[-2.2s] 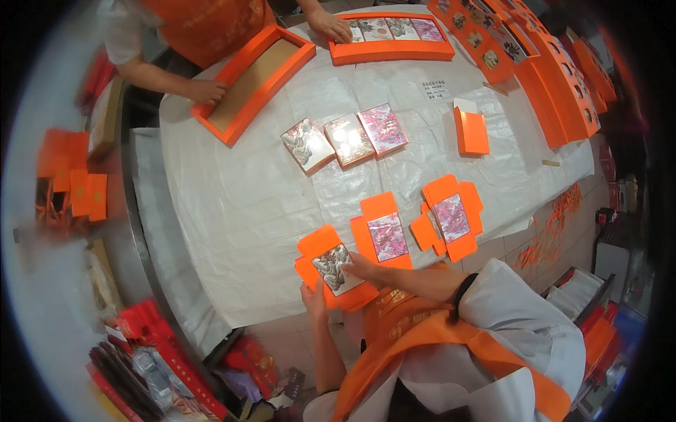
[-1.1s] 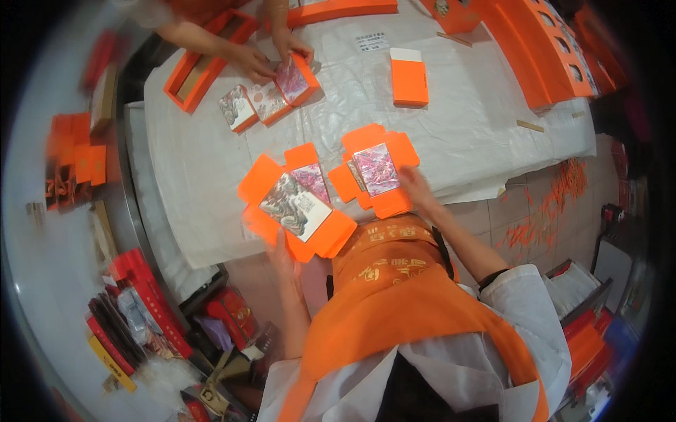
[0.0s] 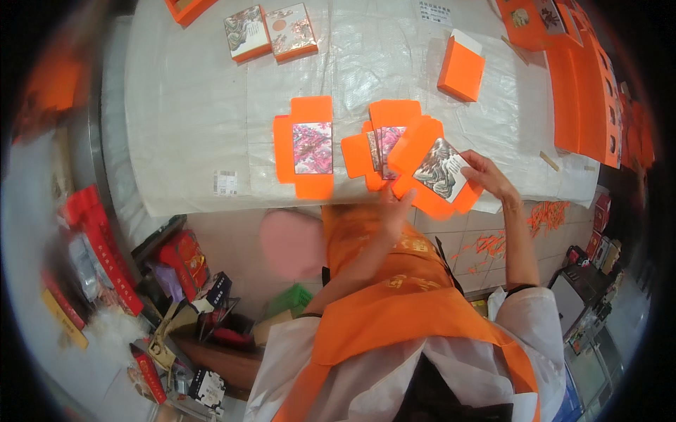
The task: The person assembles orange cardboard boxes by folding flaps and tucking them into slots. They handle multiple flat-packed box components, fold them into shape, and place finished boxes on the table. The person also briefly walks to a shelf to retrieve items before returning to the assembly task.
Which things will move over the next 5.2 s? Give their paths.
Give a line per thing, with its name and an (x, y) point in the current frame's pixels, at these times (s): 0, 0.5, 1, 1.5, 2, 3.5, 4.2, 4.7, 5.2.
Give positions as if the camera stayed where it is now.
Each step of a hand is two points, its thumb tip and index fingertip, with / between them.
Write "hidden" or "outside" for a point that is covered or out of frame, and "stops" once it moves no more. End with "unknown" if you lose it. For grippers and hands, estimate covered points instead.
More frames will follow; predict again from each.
flat orange cartons with grey mountain print: (440, 170) (405, 154) (475, 174) (491, 165) (506, 166) (494, 162) (509, 164) (484, 200) (405, 167)
flat orange carton with pink blossom print: (312, 148) (312, 148) (311, 143) (275, 150) (410, 216) (393, 152) (400, 148) stops
left hand: (412, 189)/(405, 180) (392, 189)/(390, 183) (334, 162)/(305, 145) (265, 165)/(261, 152) (378, 205)/(398, 203) (379, 171)/(375, 158) (468, 167)/(450, 138) (458, 198)/(474, 183) (391, 159)/(383, 150)
right hand: (463, 169)/(454, 162) (426, 140)/(416, 131) (487, 187)/(485, 177) (495, 184)/(494, 172) (441, 198)/(427, 186) (485, 180)/(495, 182) (511, 204)/(518, 194) (498, 213)/(495, 204) (444, 146)/(445, 144)

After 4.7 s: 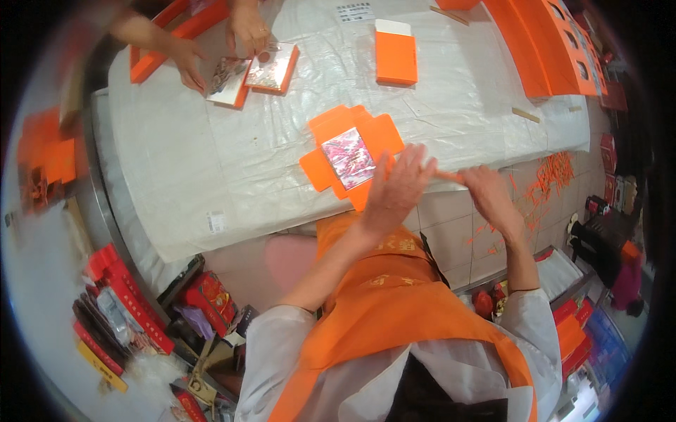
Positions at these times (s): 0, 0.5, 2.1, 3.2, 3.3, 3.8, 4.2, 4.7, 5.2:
flat orange cartons with grey mountain print: (444, 176) (357, 168) (350, 158) (349, 154) (349, 154) (385, 122) (436, 95) (465, 68) (471, 68)
thin rubber band: hidden hidden hidden (357, 165) (356, 165) (389, 158) (425, 150) (442, 128) (447, 138)
left hand: (412, 182)/(421, 162) (347, 165)/(340, 158) (386, 235)/(382, 238) (352, 165)/(341, 159) (353, 166)/(341, 160) (364, 189)/(360, 187) (366, 158)/(363, 156) (379, 152)/(376, 144) (369, 171)/(369, 154)
right hand: (467, 186)/(461, 177) (394, 136)/(397, 133) (430, 194)/(430, 175) (378, 163)/(381, 149) (378, 163)/(381, 149) (417, 144)/(420, 137) (470, 126)/(469, 119) (500, 111)/(502, 102) (514, 116)/(512, 107)

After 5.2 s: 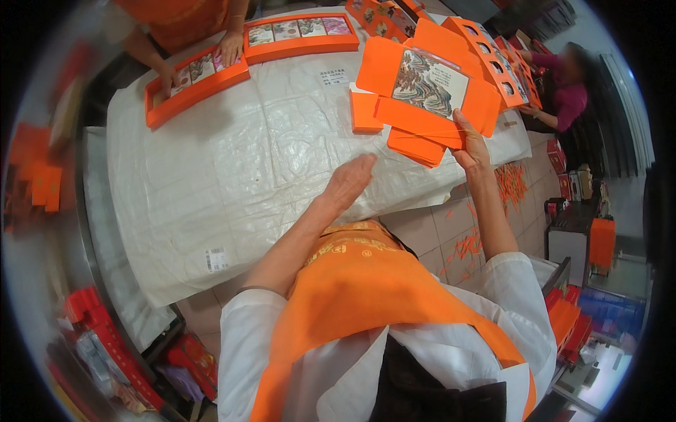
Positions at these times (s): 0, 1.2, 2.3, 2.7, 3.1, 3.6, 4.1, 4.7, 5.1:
flat orange cartons with grey mountain print: (430, 85) (433, 105) (444, 140) (420, 162) (387, 179) (369, 178) (383, 187) (394, 184) (403, 170)
thin rubber band: (420, 137) (387, 126) (436, 135) (414, 161) hidden hidden hidden hidden hidden
left hand: (369, 175)/(370, 159) (343, 98)/(335, 90) (372, 118)/(384, 108) (386, 163)/(386, 142) (352, 190)/(349, 162) (339, 193)/(337, 167) (358, 196)/(355, 173) (377, 189)/(378, 165) (348, 188)/(344, 185)
right hand: (458, 112)/(456, 110) (464, 124)/(457, 122) (481, 154)/(477, 132) (453, 165)/(453, 136) (442, 177)/(423, 154) (497, 145)/(485, 155) (426, 179)/(415, 161) (427, 188)/(414, 167) (421, 187)/(415, 182)

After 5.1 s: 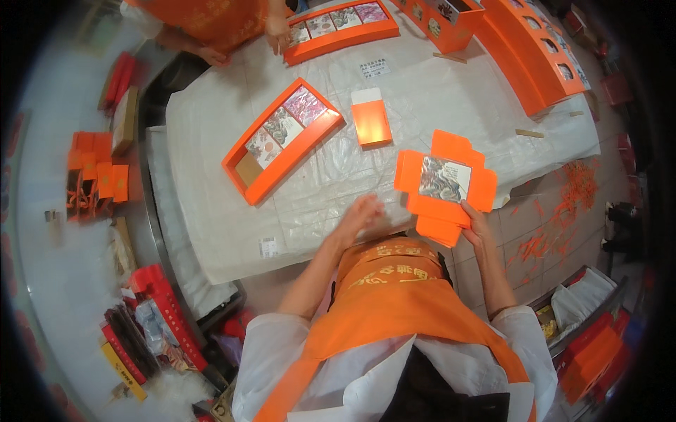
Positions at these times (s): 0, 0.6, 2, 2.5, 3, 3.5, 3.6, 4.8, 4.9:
flat orange cartons with grey mountain print: (445, 180) (431, 174) (425, 168) stops
folded orange box with open white flap: (371, 120) (371, 120) (283, 168) (258, 170) (249, 174) (327, 186) stops
left hand: (377, 204)/(378, 198) (372, 223)/(372, 218) (268, 175)/(260, 163) (249, 178)/(241, 165) (245, 187)/(241, 173) (317, 184)/(315, 174) (315, 180)/(305, 166) (392, 160)/(387, 154) (391, 159)/(387, 153)
right hand: (462, 201)/(459, 194) (439, 196)/(437, 192) (306, 135)/(296, 142) (270, 174)/(268, 161) (262, 177)/(261, 169) (396, 206)/(396, 202) (427, 207)/(427, 204) (436, 183)/(437, 184) (436, 182)/(437, 184)

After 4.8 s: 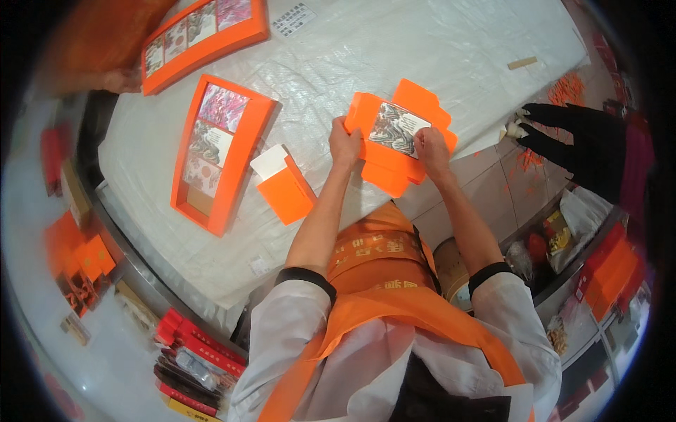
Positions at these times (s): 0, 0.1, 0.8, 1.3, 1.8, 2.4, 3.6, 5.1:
flat orange cartons with grey mountain print: (399, 130) (399, 130) (399, 131) (398, 128) (397, 125) (397, 124) (387, 135) (418, 117)
left hand: (355, 126)/(347, 119) (354, 126)/(346, 119) (369, 160)/(361, 153) (372, 163)/(368, 159) (381, 150)/(383, 149) (378, 169)/(367, 157) (398, 162)/(390, 151) (395, 174)/(388, 166)
right hand: (418, 138)/(420, 139) (417, 138)/(419, 139) (434, 165)/(430, 162) (395, 170)/(400, 143) (394, 160)/(400, 128) (402, 142)/(401, 124) (404, 168)/(394, 139) (450, 151)/(441, 139)

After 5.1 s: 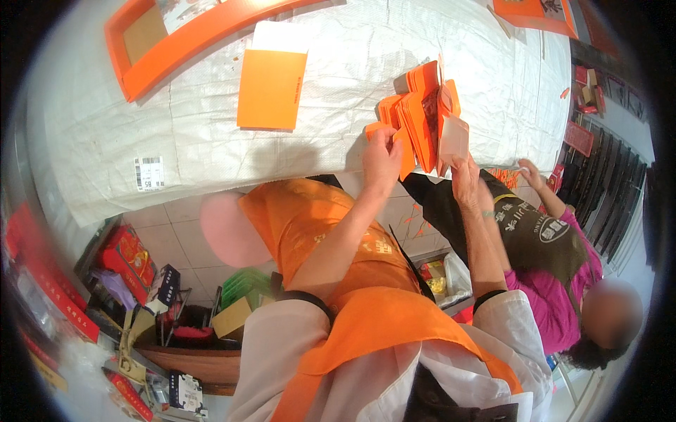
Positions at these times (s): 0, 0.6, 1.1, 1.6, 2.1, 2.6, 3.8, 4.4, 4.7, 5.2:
flat orange cartons with grey mountain print: (449, 114) (457, 114) (461, 112) (462, 111) (461, 112) (455, 111) (426, 104) (428, 103) (429, 109) (432, 110)
flat orange carton with autumn landscape print: hidden hidden hidden hidden hidden hidden (366, 129) (355, 133) (184, 77) (161, 37)
left hand: (397, 144)/(392, 133) (390, 136)/(388, 131) (401, 142)/(394, 144) (407, 145)/(402, 136) (408, 138)/(394, 120) (417, 155)/(415, 151) (375, 148)/(365, 129) (325, 152)/(324, 147) (176, 138)/(173, 125) (162, 75)/(169, 73)
right hand: (457, 156)/(449, 142) (467, 156)/(462, 144) (476, 157)/(470, 145) (479, 156)/(474, 141) (478, 157)/(472, 144) (469, 158)/(460, 146) (415, 155)/(424, 128) stops

